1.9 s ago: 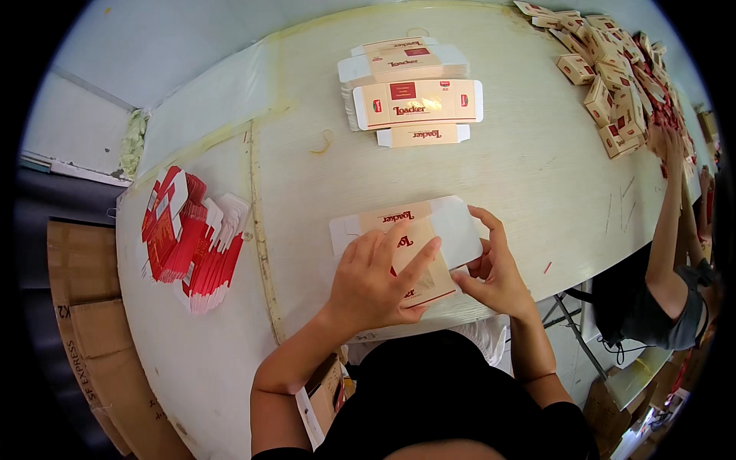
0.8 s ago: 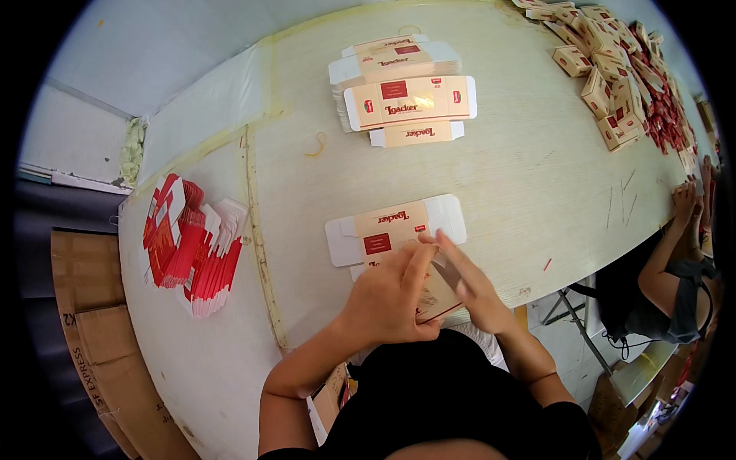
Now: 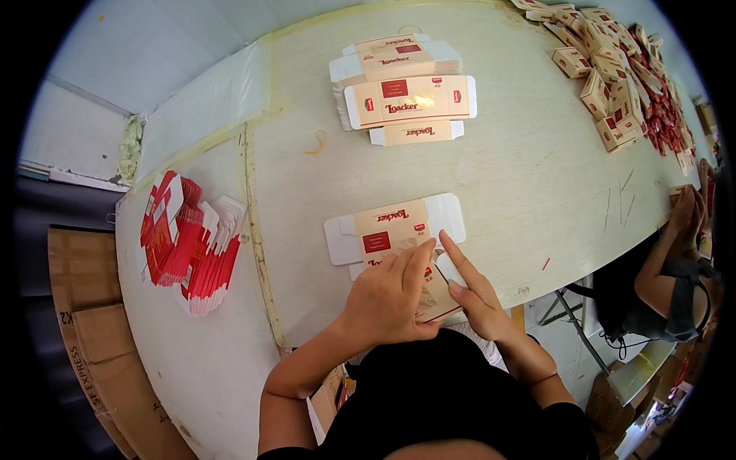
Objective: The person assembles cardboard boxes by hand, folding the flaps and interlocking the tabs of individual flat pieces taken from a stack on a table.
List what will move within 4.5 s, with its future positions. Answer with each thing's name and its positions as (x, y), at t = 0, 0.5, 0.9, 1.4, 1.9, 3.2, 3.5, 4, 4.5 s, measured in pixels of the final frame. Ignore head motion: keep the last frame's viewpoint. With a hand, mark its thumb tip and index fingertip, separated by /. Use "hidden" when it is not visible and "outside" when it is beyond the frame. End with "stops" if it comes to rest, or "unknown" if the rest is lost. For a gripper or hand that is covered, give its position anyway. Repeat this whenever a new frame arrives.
cream Loacker carton: (393, 233) (393, 233) (393, 233) (398, 233) (408, 262) (425, 295) (422, 292) stops
left hand: (430, 315)/(428, 239) (440, 307)/(428, 246) (448, 318)/(428, 238) (412, 278)/(404, 202) (416, 298)/(415, 231) (441, 325)/(425, 250) (437, 324)/(430, 261) (435, 321)/(416, 238) (428, 318)/(408, 231)
right hand: (453, 286)/(441, 231) (434, 300)/(435, 243) (448, 298)/(437, 247) (596, 193)/(587, 172) (460, 281)/(466, 208) (461, 280)/(448, 249) (463, 275)/(451, 247) (435, 318)/(423, 254) (440, 291)/(425, 244)

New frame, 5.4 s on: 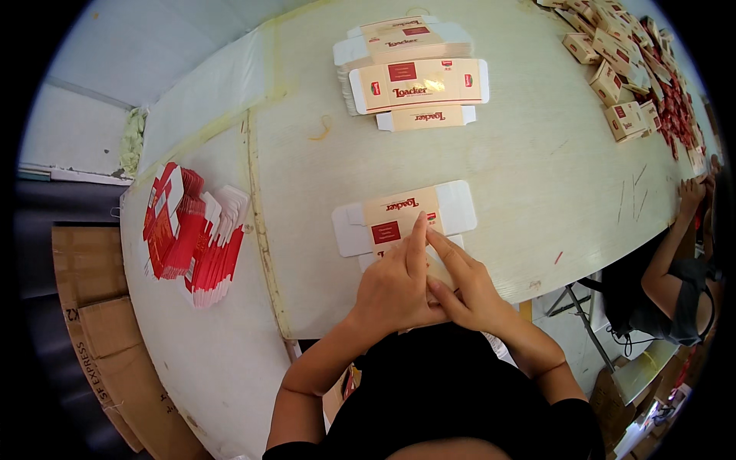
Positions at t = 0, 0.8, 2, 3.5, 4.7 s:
cream Loacker carton: (428, 282) (450, 280) hidden hidden hidden
cream Loacker carton: (403, 222) (403, 222) (409, 228) (449, 293) (439, 282)
left hand: (448, 290)/(421, 214) (458, 294)/(442, 209) (425, 268)/(420, 190) (464, 314)/(449, 229) (459, 304)/(456, 220)
right hand: (434, 283)/(429, 226) (447, 283)/(442, 241) (545, 210)/(537, 183) (472, 295)/(456, 237) (439, 287)/(449, 231)

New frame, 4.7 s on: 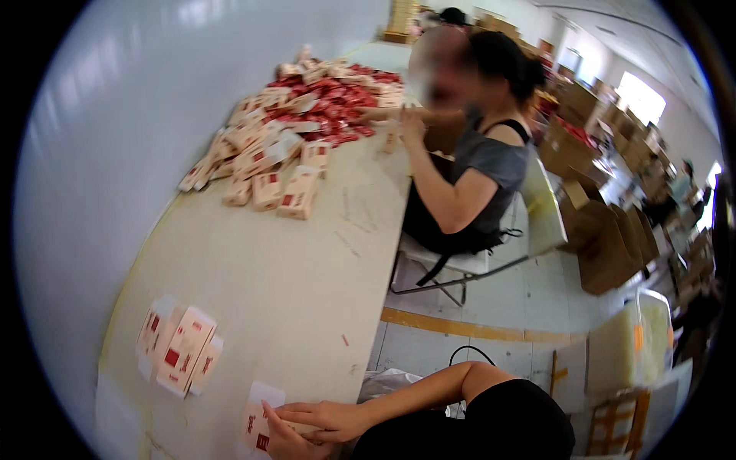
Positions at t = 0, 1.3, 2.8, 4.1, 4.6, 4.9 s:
cream Loacker carton: (263, 426) (268, 416) (315, 441) (325, 442) (286, 266) hidden
left hand: (333, 428)/(263, 403) (282, 428)/(238, 404) (346, 439)/(273, 403) (353, 444)/(283, 417) (314, 454)/(243, 437) (307, 458)/(253, 453)
right hand: (308, 435)/(273, 408) (280, 401)/(272, 378) (321, 435)/(283, 409) (329, 448)/(298, 425) (326, 250)/(305, 254) (309, 281)/(298, 273)

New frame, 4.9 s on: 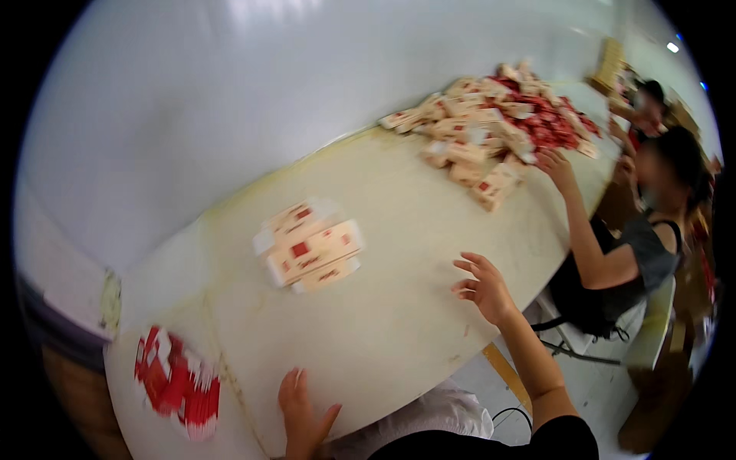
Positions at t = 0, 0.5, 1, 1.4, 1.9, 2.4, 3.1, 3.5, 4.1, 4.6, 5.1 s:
stack of flat cream Loacker cartons: (308, 245) (308, 245) (305, 250) (309, 263) (311, 237) (316, 215) (311, 232) (291, 238) (289, 329) (276, 338) (288, 325)
left hand: (341, 406)/(300, 372) (350, 403)/(319, 377) (350, 403)/(321, 378) (315, 366)/(281, 330) (296, 271)/(254, 233) (295, 252)/(275, 229) (313, 253)/(309, 201) (298, 231)/(287, 197) (277, 311)/(286, 300) (272, 324)/(276, 308) (271, 309)/(290, 296)
right hand: (473, 264)/(463, 252) (411, 315)/(406, 279) (361, 259)/(354, 251) (375, 294)/(360, 292) (362, 214)/(359, 221) (348, 229)/(357, 207) (334, 236)/(349, 198) (326, 238)/(336, 204) (316, 319)/(312, 317) (319, 318)/(312, 316) (369, 299)/(375, 294)

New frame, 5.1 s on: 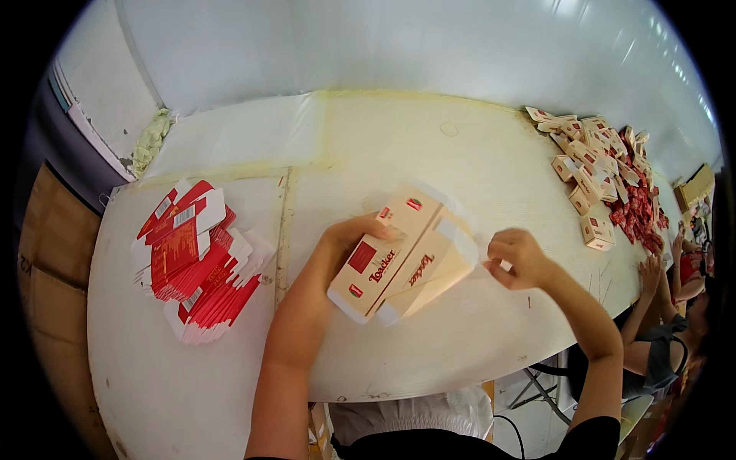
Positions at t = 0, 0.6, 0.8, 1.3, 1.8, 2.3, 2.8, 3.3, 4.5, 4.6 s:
stack of flat cream Loacker cartons: (403, 253) (404, 217) (399, 228) (409, 227) (414, 272) (418, 278) (403, 279) (404, 299) (412, 307) (413, 307)
left hand: (393, 225)/(409, 222) (382, 196)/(403, 193) (376, 207)/(403, 198) (396, 209)/(412, 205) (429, 265)/(426, 233) (401, 331)/(423, 240) (398, 294)/(404, 267) (420, 311)/(415, 289) (399, 333)/(410, 254) (402, 335)/(411, 254)
right hand: (488, 265)/(499, 264) (456, 302)/(473, 315) (491, 252)/(503, 271) (465, 219)/(473, 181) (452, 305)/(478, 282) (455, 331)/(484, 289) (443, 324)/(476, 266) (446, 319)/(475, 271) (459, 323)/(484, 279) (460, 321)/(483, 277)

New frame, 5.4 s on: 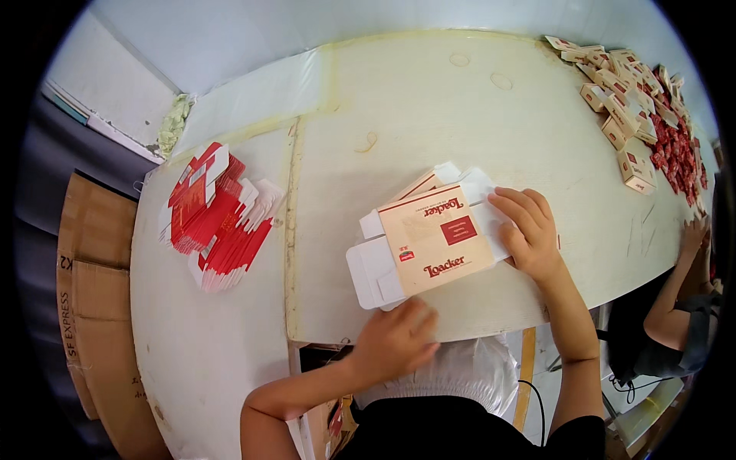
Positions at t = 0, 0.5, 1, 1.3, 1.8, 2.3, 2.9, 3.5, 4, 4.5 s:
cream Loacker carton: (432, 239) (445, 279) (459, 295) (488, 299) (472, 316) (460, 337) (462, 336) (478, 340) (472, 339) (469, 333)
left hand: (428, 343)/(439, 314) (385, 303)/(374, 241) (468, 326)/(483, 248) (489, 320)/(514, 257) (475, 332)/(481, 283) (469, 349)/(469, 306) (468, 355)/(478, 311) (461, 360)/(471, 306) (472, 368)/(485, 326) (481, 349)/(489, 286)
right hand: (498, 229)/(512, 232) (524, 266)/(527, 277) (517, 319)/(525, 319) (507, 341)/(536, 319) (493, 358)/(507, 330) (480, 335)/(495, 285) (487, 319)/(491, 277) (500, 358)/(499, 280) (491, 338)/(480, 285) (477, 346)/(470, 290)

